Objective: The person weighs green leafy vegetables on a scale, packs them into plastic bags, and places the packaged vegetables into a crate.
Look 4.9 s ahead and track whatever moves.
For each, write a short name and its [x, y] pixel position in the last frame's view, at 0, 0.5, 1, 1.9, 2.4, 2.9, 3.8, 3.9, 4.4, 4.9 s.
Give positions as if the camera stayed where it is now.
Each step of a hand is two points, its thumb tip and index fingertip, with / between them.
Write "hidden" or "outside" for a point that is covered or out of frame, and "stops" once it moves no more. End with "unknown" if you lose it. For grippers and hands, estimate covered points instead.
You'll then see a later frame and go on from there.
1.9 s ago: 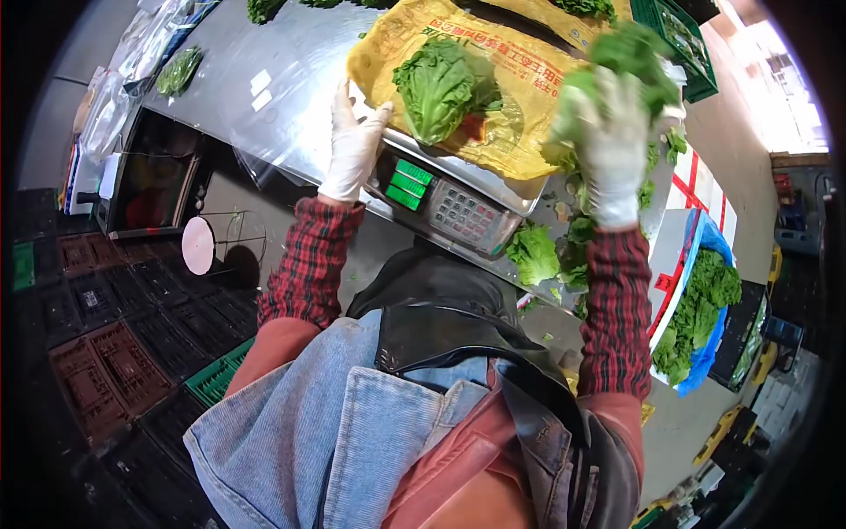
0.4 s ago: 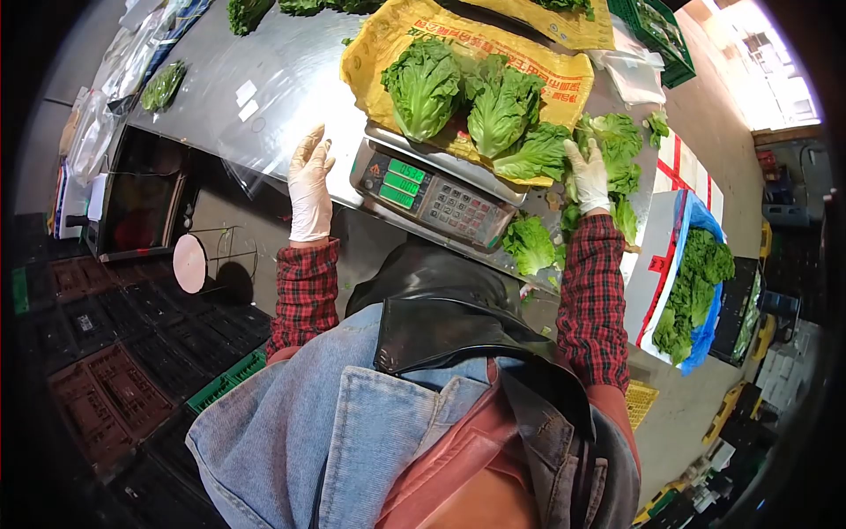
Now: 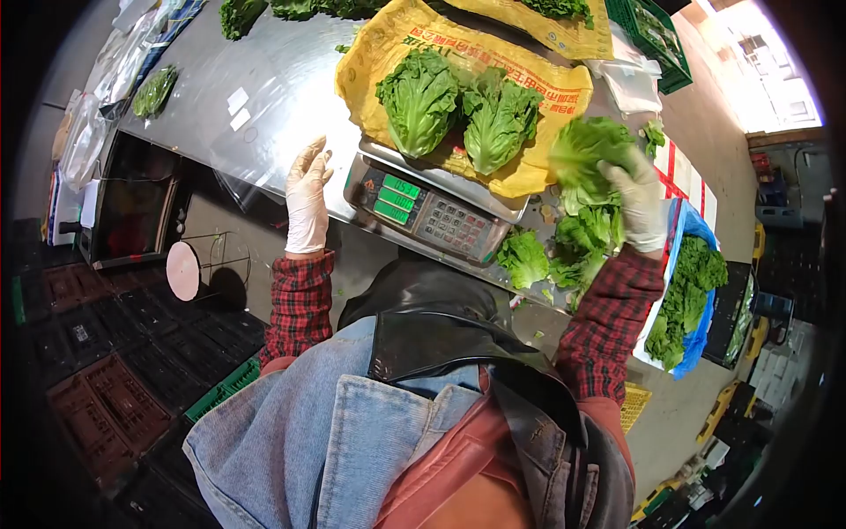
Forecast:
yellow woven sack sheet: [469, 86] [462, 75] [466, 80] [515, 287] [394, 215] [304, 206] [252, 186] [253, 183] [236, 156] [262, 154]
lettuce head: [590, 153] [492, 121] [495, 118] hidden hidden hidden hidden hidden hidden hidden
clear plastic bag: [251, 122] [251, 122] [251, 122] [251, 122] [237, 119] [225, 112] [219, 115] [214, 113] [201, 118] [236, 123]
left hand: [322, 154]/[322, 139] [347, 120]/[325, 108] [357, 79]/[353, 68] [494, 300]/[515, 259] [273, 149]/[268, 147] [251, 143]/[253, 142] [222, 151]/[239, 126] [217, 150]/[237, 121] [224, 189]/[241, 152] [231, 172]/[245, 147]
right hand: [601, 163]/[604, 140] [492, 90]/[487, 75] [571, 147]/[566, 116] [541, 305]/[487, 204] [364, 232]/[386, 156] [263, 213]/[316, 155] [237, 187]/[290, 147] [235, 185]/[291, 144] [230, 171]/[289, 131] [270, 139]/[317, 122]

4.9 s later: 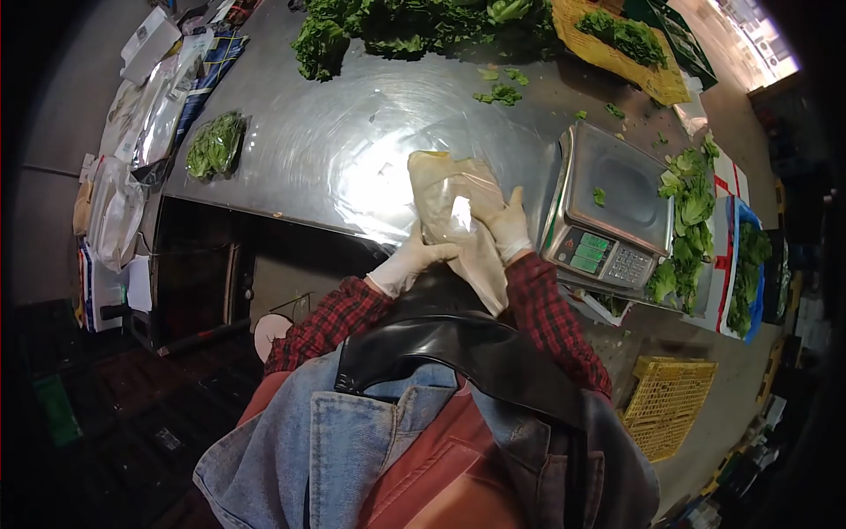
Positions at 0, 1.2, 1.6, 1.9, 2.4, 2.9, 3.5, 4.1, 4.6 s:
yellow woven sack sheet: [463, 222] [637, 154] [629, 147] [603, 159] [614, 166] stops
clear plastic bag: [456, 192] [476, 243] [484, 238] [477, 237] [468, 272] [467, 245] [469, 257] [489, 291] [614, 389]
left hand: [453, 250]/[444, 216] [436, 193]/[437, 172] [427, 233]/[445, 213] [423, 233]/[433, 228] [426, 247]/[426, 251] [409, 255]/[405, 250] [408, 215]/[404, 218] [469, 307]/[489, 287] [609, 382]/[610, 364]
right hand: [477, 207]/[514, 185] [705, 192]/[721, 170] [631, 225]/[627, 196] [593, 193]/[593, 180] [424, 240]/[435, 246] [697, 236]/[707, 177] [540, 231]/[529, 243] [522, 280]/[515, 264] [611, 409]/[617, 394]

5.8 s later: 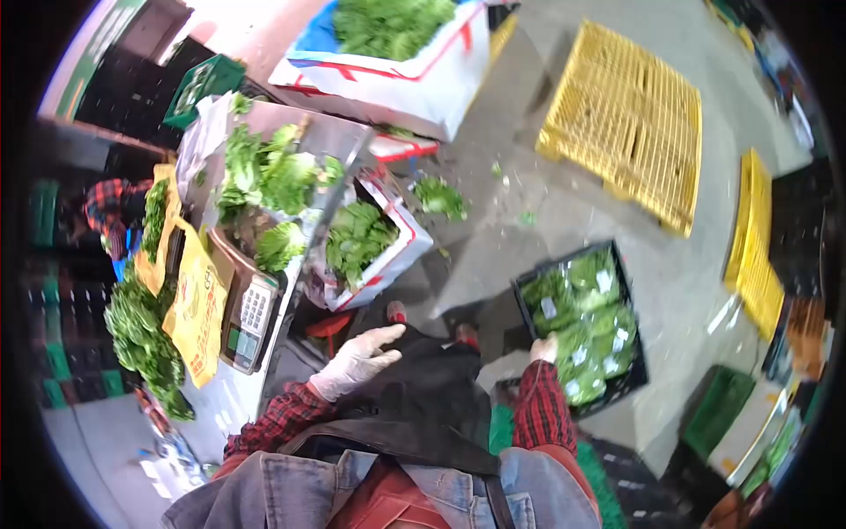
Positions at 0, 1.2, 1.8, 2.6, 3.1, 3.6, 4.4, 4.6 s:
lettuce head: hidden [400, 4] outside [195, 216] [149, 287] [160, 322] [143, 336] [143, 336]
lettuce head: hidden [357, 0] [357, 0] outside [296, 16] [146, 214] [105, 318] [105, 318]
left hand: [394, 356]/[398, 328] [209, 254]/[194, 247] [239, 120]/[230, 114] [186, 203]/[202, 204] [150, 274]/[161, 278] [173, 311]/[154, 329] [88, 337]/[85, 330] [73, 337]/[66, 333]
right hand: [544, 337]/[547, 334] outside outside [342, 2]/outside [306, 13]/[310, 7] [163, 195]/[168, 203] [220, 178]/[216, 155] [244, 177]/[247, 146]

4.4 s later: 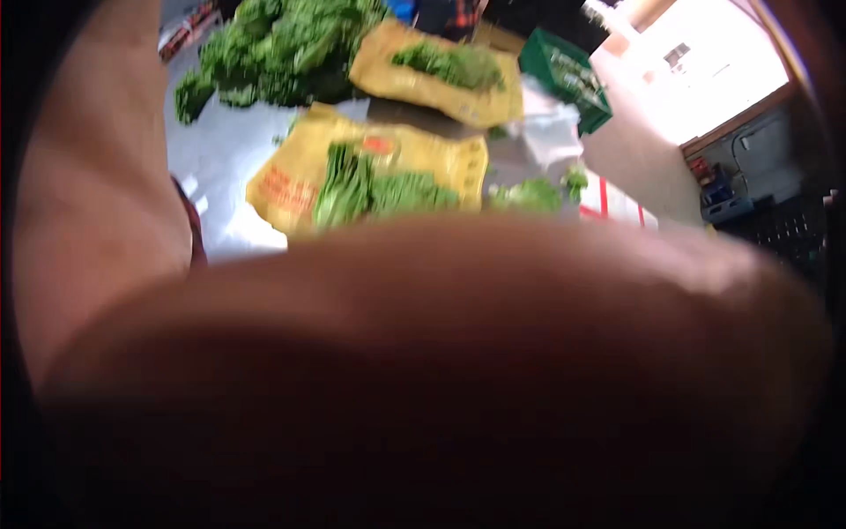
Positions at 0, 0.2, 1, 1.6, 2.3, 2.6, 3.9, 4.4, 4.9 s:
yellow woven sack sheet: [370, 161] [370, 161] [370, 161] [370, 161] [370, 161] [370, 161] [383, 337] [384, 346] [288, 299]
lettuce head: hidden hidden [569, 223] [404, 138] [366, 189] [366, 189] hidden hidden hidden
left hand: [389, 197]/[368, 80] [395, 111]/outside [274, 410]/[185, 328] [225, 314]/[150, 281] [140, 358]/[95, 366] [205, 214]/[186, 196] [362, 316]/[385, 296] [322, 322]/[336, 304] [213, 242]/[214, 243]
right hand: [533, 239]/[554, 223] [521, 245]/[550, 239] [568, 239]/[566, 235] [389, 197]/[419, 144] [518, 233]/[544, 213] [433, 249]/[447, 222] [379, 315]/[379, 279] [396, 356]/[347, 272] [247, 295]/[284, 237]

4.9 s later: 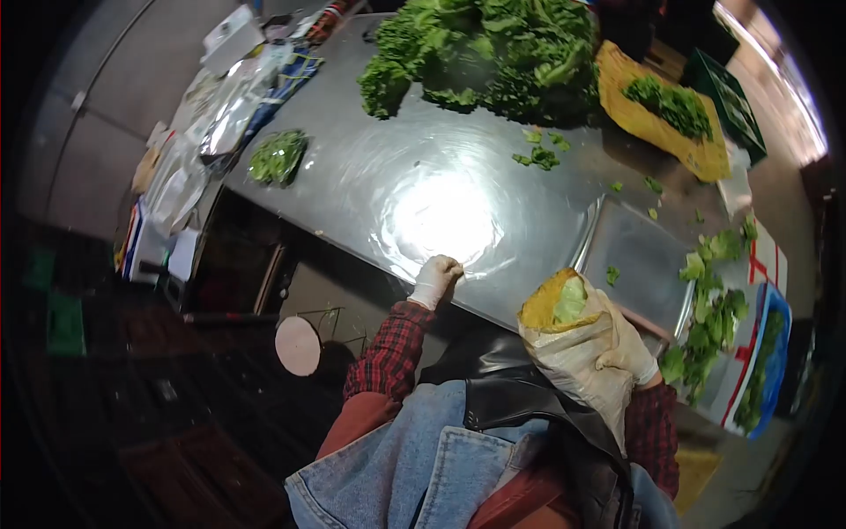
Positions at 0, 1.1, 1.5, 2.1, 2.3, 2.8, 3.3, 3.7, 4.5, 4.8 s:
yellow woven sack sheet: [579, 350] [488, 336] [482, 330] [500, 341] [495, 337] [493, 326] [495, 323] [489, 290] [510, 285] [511, 263]
clear plastic bag: [443, 225] [471, 238] [485, 272] [512, 286] [506, 294] [484, 270] [494, 281] [485, 272] [470, 292] [474, 283]
left hand: [462, 270]/[458, 270] [467, 267]/[471, 267] [467, 269]/[478, 267] [465, 299]/[497, 282] [482, 303]/[512, 280] [481, 319]/[518, 298] [462, 330]/[481, 301] [473, 315]/[485, 311] [441, 265]/[452, 269] [443, 252]/[450, 242]
right hand: [599, 368]/[597, 296] [494, 341]/[534, 296] [479, 314]/[498, 284] [509, 328]/[522, 318] [496, 329]/[548, 311] [486, 327]/[543, 288] [492, 330]/[563, 299] [500, 286]/[557, 267] [557, 322]/[576, 284] [512, 311]/[525, 281]

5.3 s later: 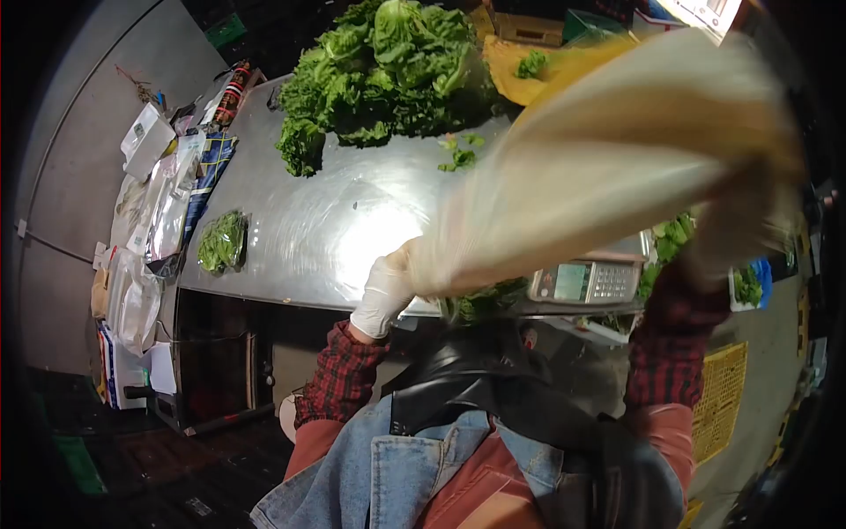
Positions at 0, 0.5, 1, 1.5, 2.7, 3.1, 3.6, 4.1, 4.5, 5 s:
yellow woven sack sheet: [601, 165] [576, 196] [590, 197] stops
clear plastic bag: [478, 299] [477, 301] [470, 311] [476, 298] [481, 330] [487, 331] [614, 393] [595, 519] [606, 512] hidden
left hand: [429, 262]/[431, 245] [420, 295]/[434, 286] [423, 288]/[425, 293] [409, 276]/[405, 274] [431, 304]/[430, 299] [448, 329]/[463, 307] [617, 399]/[615, 381] [617, 469]/[620, 458] [646, 460]/[649, 448] [695, 349]/[696, 338]
right hand: [654, 200]/[650, 173] [577, 240]/[568, 209] [415, 291]/[431, 291] [586, 289]/[591, 201] [528, 323]/[527, 324] [534, 313]/[516, 315] [615, 425]/[616, 412] [578, 528]/outside [594, 476]/[587, 473] [631, 442]/[635, 436]

